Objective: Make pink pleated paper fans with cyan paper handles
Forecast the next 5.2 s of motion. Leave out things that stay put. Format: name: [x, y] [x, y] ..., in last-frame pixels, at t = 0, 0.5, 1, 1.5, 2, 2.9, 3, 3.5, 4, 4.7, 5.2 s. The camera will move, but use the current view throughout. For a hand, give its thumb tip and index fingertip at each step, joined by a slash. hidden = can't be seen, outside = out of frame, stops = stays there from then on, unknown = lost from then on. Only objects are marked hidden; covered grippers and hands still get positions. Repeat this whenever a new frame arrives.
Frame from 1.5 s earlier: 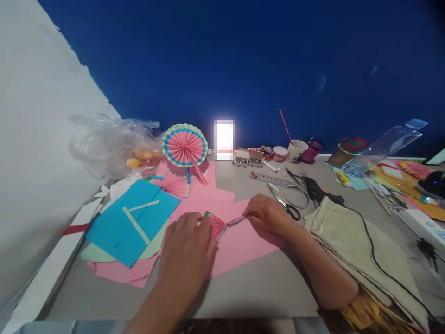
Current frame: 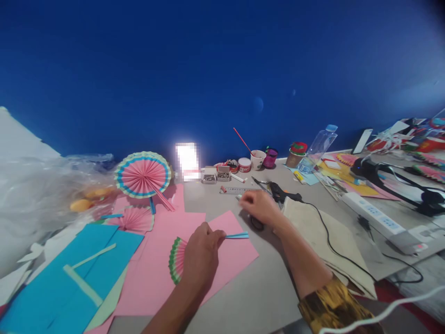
small pink pleated fan with green trim and cyan handles: [185, 255] [183, 254] [182, 255] [182, 257] [181, 256] [180, 256] [180, 256] [180, 257] [176, 254] [109, 235] [109, 235]
black pen: [259, 183] [259, 183] [259, 183] [237, 190] [236, 202] [229, 217] [229, 217] [230, 218] [244, 185] [260, 182] [258, 185]
pink paper sheet: [228, 252] [228, 252] [228, 252] [228, 252] [228, 252] [228, 252] [228, 252] [228, 252] [228, 252] [228, 252] [194, 275]
left hand: [219, 235]/[224, 239] [222, 233]/[227, 234] [219, 238]/[225, 243] [212, 241]/[224, 246] [212, 241]/[223, 245] [213, 241]/[224, 245] [213, 241]/[224, 245] [213, 240]/[223, 245] [210, 233]/[220, 237] [182, 279]/[188, 250] [215, 324]/[217, 280]
right hand: [245, 205]/[243, 208] [273, 187]/[272, 188] [267, 187]/[267, 190] [245, 193]/[243, 188] [239, 195]/[241, 197] [228, 214]/[227, 216] [227, 214]/[227, 216] [230, 212]/[229, 215] [243, 192]/[238, 187] [255, 193]/[257, 186] [219, 243]/[224, 234]

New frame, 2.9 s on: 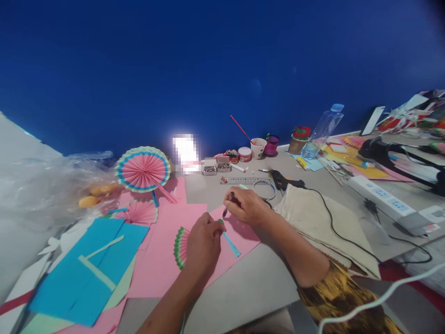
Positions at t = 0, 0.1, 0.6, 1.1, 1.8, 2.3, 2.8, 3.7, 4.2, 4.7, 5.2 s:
small pink pleated fan with green trim and cyan handles: [185, 245] [185, 245] [185, 245] [180, 243] [114, 228] stops
black pen: [227, 206] [228, 206] [228, 207] [242, 174] [260, 170] stops
pink paper sheet: [227, 243] [227, 243] [227, 243] [227, 243] [227, 243] [191, 269] [180, 244] [176, 257] [171, 238] [187, 256] [192, 242]
left hand: [214, 230]/[225, 233] [215, 229]/[226, 233] [215, 229]/[225, 233] [210, 223]/[221, 226] [186, 265]/[190, 239] [220, 304]/[220, 265] [206, 279]/[209, 244] [179, 287]/[192, 280] [167, 254]/[168, 257] [176, 243]/[176, 238] [145, 285]/[151, 274]
right hand: [227, 203]/[227, 205] [227, 203]/[226, 205] [229, 202]/[229, 204] [242, 181]/[237, 177] [256, 181]/[258, 175] [221, 231]/[226, 223] [219, 222]/[228, 223] [228, 248]/[221, 249] [215, 219]/[222, 225] [215, 213]/[222, 216] [218, 206]/[226, 210]

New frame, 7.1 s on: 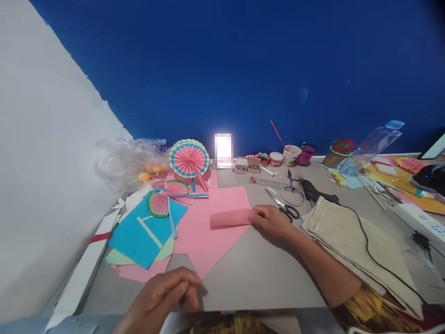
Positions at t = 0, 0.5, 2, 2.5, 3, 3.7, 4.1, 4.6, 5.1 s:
left hand: [192, 277]/[199, 289] [221, 253]/[219, 259] unknown
right hand: [253, 217]/[258, 223] [254, 211]/[259, 219] [254, 212]/[258, 219] [254, 213]/[258, 219] [253, 214]/[257, 220] [252, 212]/[259, 216] [251, 215]/[254, 217] [251, 216]/[252, 214] [251, 218]/[251, 213]

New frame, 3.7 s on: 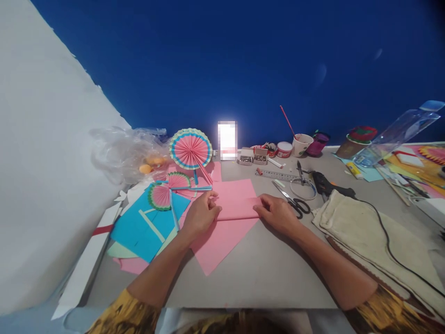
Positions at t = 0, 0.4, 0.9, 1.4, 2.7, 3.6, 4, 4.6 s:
left hand: [219, 208]/[220, 198] [219, 213]/[221, 201] [218, 213]/[221, 202] [218, 214]/[222, 203] [224, 223]/[235, 219] [231, 226]/[237, 217] [230, 226]/[236, 216] [233, 230]/[237, 216]
right hand: [257, 206]/[265, 211] [257, 209]/[260, 211] [257, 211]/[258, 208] [257, 212]/[256, 207] [257, 212]/[257, 198] [256, 213]/[256, 187] [256, 213]/[255, 189] [256, 213]/[253, 194]

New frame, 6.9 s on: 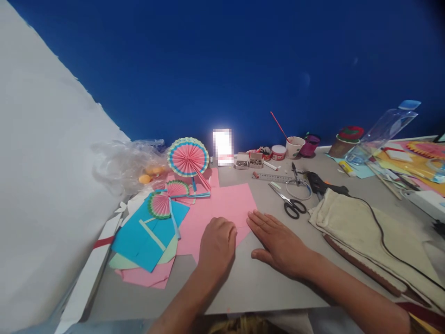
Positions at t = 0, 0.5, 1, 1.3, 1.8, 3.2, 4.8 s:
left hand: [232, 227]/[235, 236] [226, 226]/[228, 231] [228, 226]/[234, 232] [229, 226]/[232, 231] [234, 224]/[233, 229] [223, 221]/[223, 228] unknown
right hand: [254, 252]/[245, 222] [253, 253]/[244, 226] [252, 250]/[244, 226] [242, 222]/[241, 222] [254, 230]/[251, 230] [244, 227]/[242, 215] [296, 208]/[298, 210]

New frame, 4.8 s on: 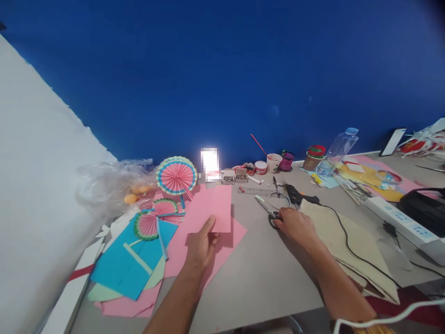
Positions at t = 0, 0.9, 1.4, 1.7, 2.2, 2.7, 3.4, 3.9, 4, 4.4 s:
pink paper sheet: hidden [207, 201] [207, 204] [208, 205] [210, 208] [208, 211] [209, 216] [214, 220] stops
black-handled scissors: [269, 212] [235, 268] [235, 266] [237, 258] [237, 258] [235, 260] [234, 263] [240, 260] [239, 260] [245, 255]
right hand: [278, 219]/[280, 221] [246, 286]/[232, 292] [245, 278]/[231, 287] [249, 268]/[227, 276] [246, 273]/[230, 283] [243, 275]/[228, 281] [244, 282]/[226, 292] [249, 278]/[230, 292] [247, 278]/[230, 293] [254, 268]/[234, 276]

